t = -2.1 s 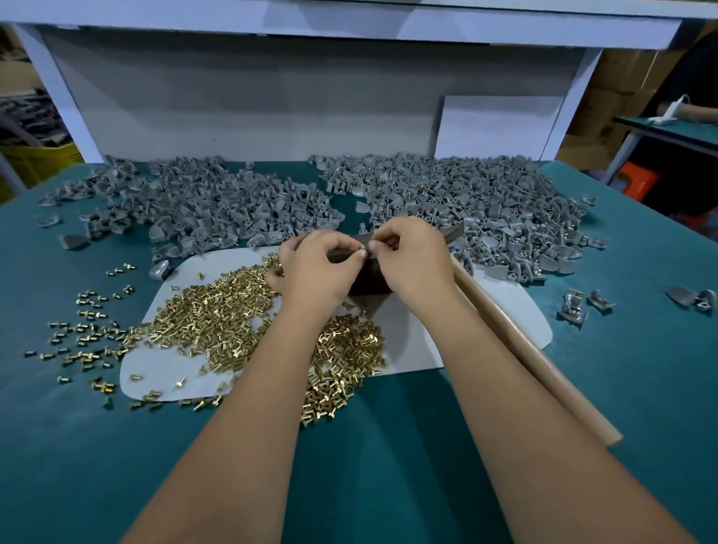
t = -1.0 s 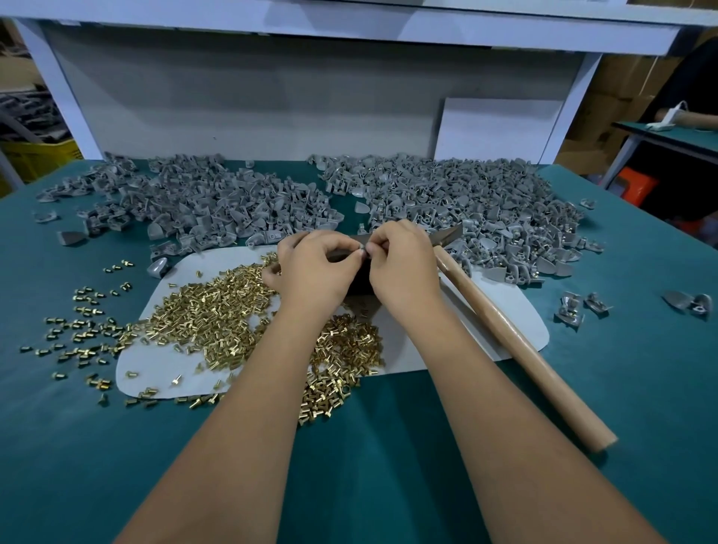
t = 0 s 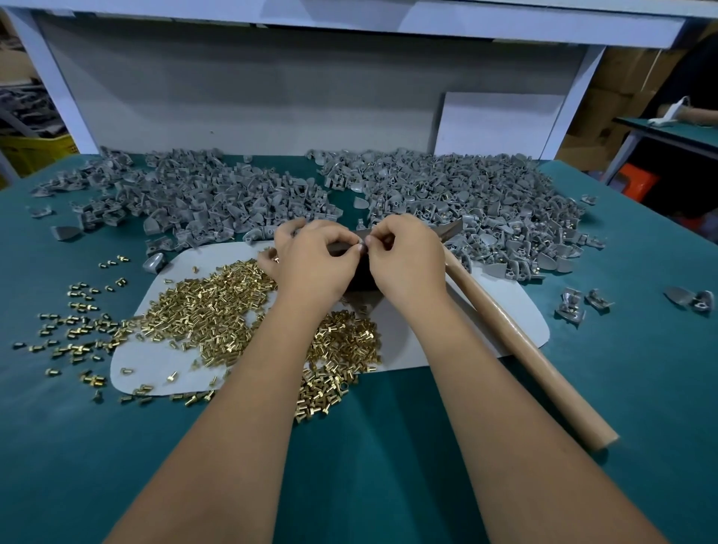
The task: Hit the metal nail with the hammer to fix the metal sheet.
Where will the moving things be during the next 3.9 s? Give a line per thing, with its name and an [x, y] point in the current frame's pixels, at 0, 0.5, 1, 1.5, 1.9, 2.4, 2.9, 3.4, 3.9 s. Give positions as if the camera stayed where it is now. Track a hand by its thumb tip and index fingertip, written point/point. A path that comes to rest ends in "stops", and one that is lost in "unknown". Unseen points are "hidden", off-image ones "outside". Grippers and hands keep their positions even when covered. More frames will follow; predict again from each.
hammer with wooden handle: [505, 324] [505, 324] [439, 237] [462, 247] [461, 238] [421, 241] [436, 228] [439, 232] [454, 232]
right hand: [371, 235]/[369, 242] [374, 237]/[369, 243] [457, 240]/[457, 253] [475, 263]/[489, 256] [471, 242]/[476, 248] [441, 256]/[430, 241] [451, 249]/[443, 221] [457, 249]/[449, 238] [472, 250]/[464, 245]

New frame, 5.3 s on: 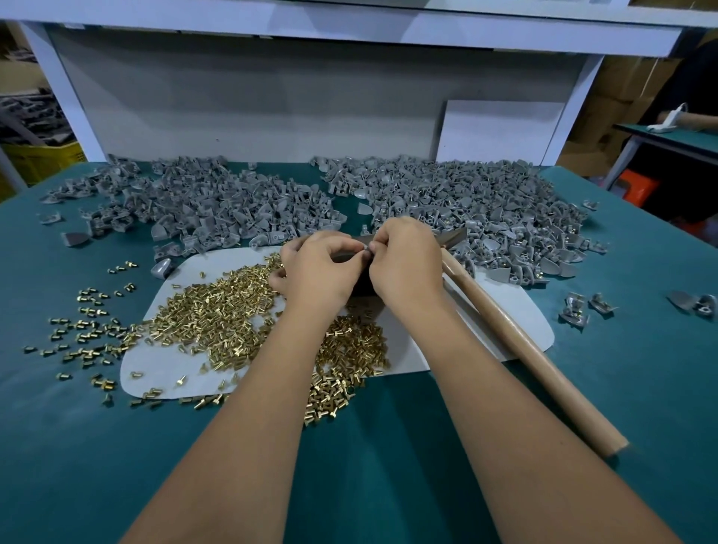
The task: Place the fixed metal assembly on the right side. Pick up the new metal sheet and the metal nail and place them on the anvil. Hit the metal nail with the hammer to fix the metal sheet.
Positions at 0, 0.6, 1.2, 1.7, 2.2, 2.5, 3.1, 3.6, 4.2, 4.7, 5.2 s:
hammer with wooden handle: [509, 329] [509, 329] [465, 258] [436, 223] [430, 213] [431, 209] [430, 218] [410, 239] [458, 258] [434, 243] [511, 326]
right hand: [378, 240]/[377, 247] [377, 239]/[372, 241] [477, 276]/[491, 272] [449, 243]/[440, 199] [449, 233]/[438, 187] [450, 226]/[438, 181] [451, 237]/[439, 187] [433, 252]/[410, 207] [478, 276]/[474, 276] [450, 240]/[447, 240] [375, 239]/[373, 245]

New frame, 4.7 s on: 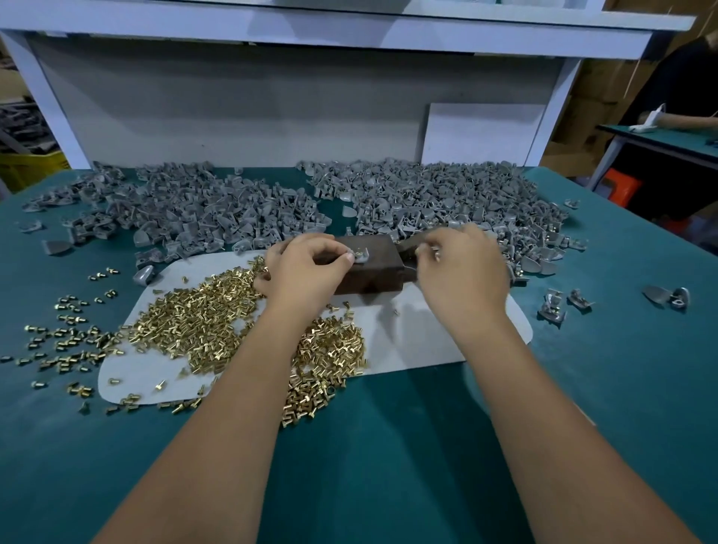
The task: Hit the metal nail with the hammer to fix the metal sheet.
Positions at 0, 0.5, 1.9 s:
hammer with wooden handle: [413, 243] [489, 322] [489, 322]
left hand: [353, 250]/[352, 257] [352, 249]/[351, 253] [335, 235]/[346, 230]
right hand: [429, 240]/[427, 240] [356, 240]/[355, 246] [422, 226]/[443, 198]

